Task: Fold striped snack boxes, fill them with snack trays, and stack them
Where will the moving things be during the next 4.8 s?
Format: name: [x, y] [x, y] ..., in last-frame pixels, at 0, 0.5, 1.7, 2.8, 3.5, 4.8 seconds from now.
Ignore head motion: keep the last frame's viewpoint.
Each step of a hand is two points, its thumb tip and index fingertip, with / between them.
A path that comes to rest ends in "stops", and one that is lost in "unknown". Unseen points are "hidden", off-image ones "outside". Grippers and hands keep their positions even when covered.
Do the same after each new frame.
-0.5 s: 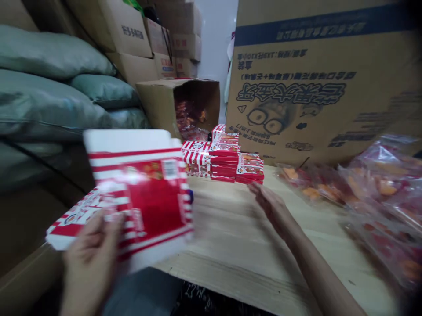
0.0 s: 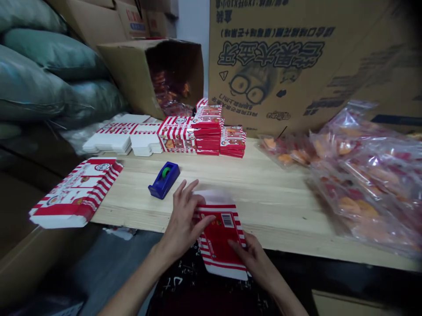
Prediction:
red striped snack box: [220, 234] [236, 236] [222, 257] [226, 266] [227, 254] [232, 265]
left hand: [209, 214]/[206, 206] [220, 240]/[219, 221] [206, 221]/[207, 214] [211, 221]/[209, 226] [215, 218]/[218, 212] [223, 227]/[232, 226]
right hand: [229, 238]/[221, 230] [242, 237]/[236, 231] [238, 255]/[229, 241] [245, 228]/[244, 229] [245, 224]/[238, 215] [241, 232]/[234, 226]

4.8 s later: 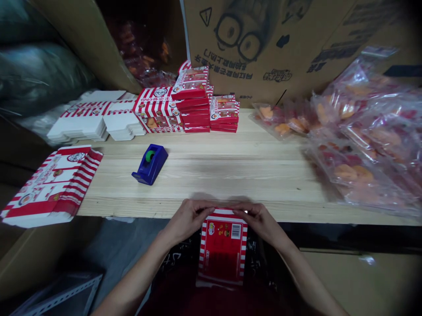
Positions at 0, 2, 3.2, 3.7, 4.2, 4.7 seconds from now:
red striped snack box: [223, 248] [224, 183] [223, 195] [216, 184] [220, 182] [224, 181]
clear wrapped snack tray: [274, 119] [274, 119] [274, 119] [274, 119] [280, 112] [290, 110]
left hand: [215, 209]/[224, 207] [128, 180]/[130, 181] [207, 187]/[211, 171] [207, 172]/[208, 168] [197, 178]/[201, 166] [212, 165]/[193, 146]
right hand: [234, 212]/[226, 206] [252, 185]/[247, 174] [267, 174]/[260, 161] [246, 177]/[245, 174] [257, 119]/[261, 114] [370, 93]/[354, 107]

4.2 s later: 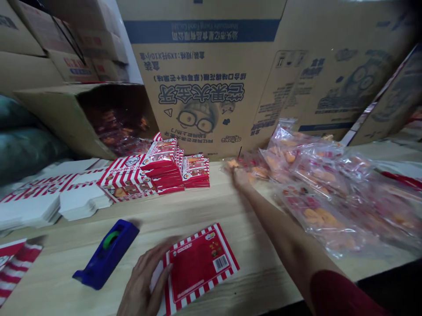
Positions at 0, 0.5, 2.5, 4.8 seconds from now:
red striped snack box: [196, 266] [199, 267] [205, 273] [209, 277]
clear wrapped snack tray: [243, 167] [245, 173] outside outside
left hand: [167, 267]/[173, 247] [182, 248]/[162, 223] outside outside/[106, 309]
right hand: [226, 174]/[229, 169] [290, 165]/[288, 171] [205, 310]/[183, 252] [215, 313]/[186, 260]

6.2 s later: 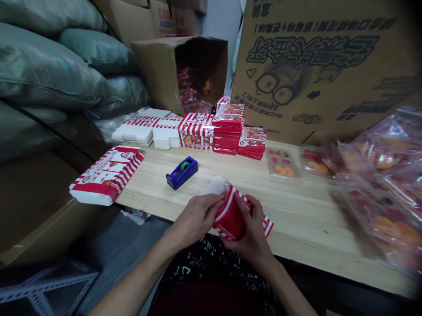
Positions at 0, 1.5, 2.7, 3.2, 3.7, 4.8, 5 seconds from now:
red striped snack box: [237, 213] [242, 254] [249, 259] [252, 252] [253, 262] [247, 256] [249, 252]
left hand: [223, 202]/[235, 200] [219, 231]/[224, 224] [230, 233]/[235, 226] [229, 236]/[239, 233] [231, 237]/[239, 236] [228, 234]/[238, 232] [225, 244]/[238, 230]
right hand: [225, 230]/[237, 194] [252, 247]/[248, 241] [258, 241]/[257, 228] [263, 247]/[251, 239] [254, 248]/[247, 243] [250, 243]/[239, 230] [253, 256]/[243, 233]

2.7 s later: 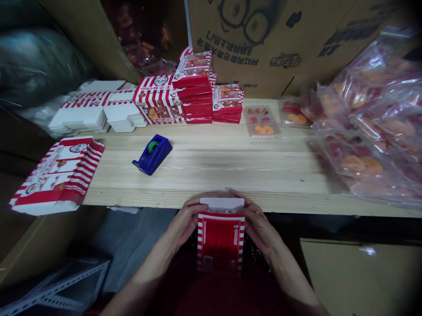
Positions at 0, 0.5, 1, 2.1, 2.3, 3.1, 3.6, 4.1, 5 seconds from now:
red striped snack box: [221, 238] [222, 236] [222, 241] [217, 239] [219, 237] [216, 201] [215, 177] [212, 174] [265, 102]
left hand: [210, 208]/[215, 199] [209, 211]/[219, 206] [210, 212]/[219, 209] [207, 210]/[218, 205] [205, 220]/[217, 203] [141, 158]/[140, 165] [133, 163]/[136, 169] [163, 170]/[165, 164] unknown
right hand: [238, 209]/[237, 196] [243, 213]/[230, 209] [234, 217]/[227, 214] [229, 214]/[217, 203] [234, 224]/[221, 206] unknown

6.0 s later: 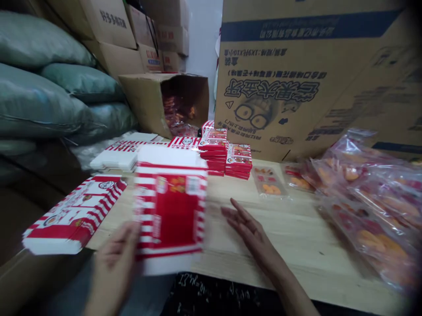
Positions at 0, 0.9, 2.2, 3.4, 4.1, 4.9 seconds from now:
red striped snack box: [170, 209] [249, 283] [235, 311] outside outside outside
left hand: [141, 228]/[145, 219] [238, 285]/[238, 265] [213, 256]/[215, 255] [227, 254]/[233, 251] [234, 270]/[242, 261] [237, 266]/[244, 262]
right hand: [235, 224]/[231, 202] [262, 280]/[253, 271] [256, 298]/[247, 269] [261, 268]/[255, 257] [261, 276]/[250, 265] [253, 271]/[247, 263]

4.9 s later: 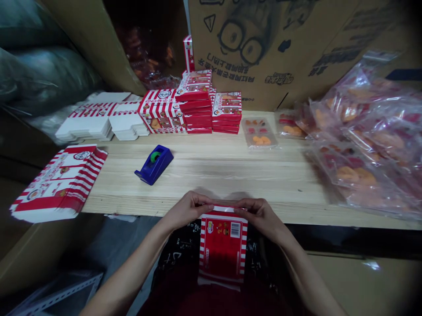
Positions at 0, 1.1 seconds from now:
red striped snack box: [223, 248] [226, 234]
left hand: [218, 209]/[225, 205] [141, 167]/[137, 171]
right hand: [233, 211]/[228, 206] [240, 223]/[232, 217]

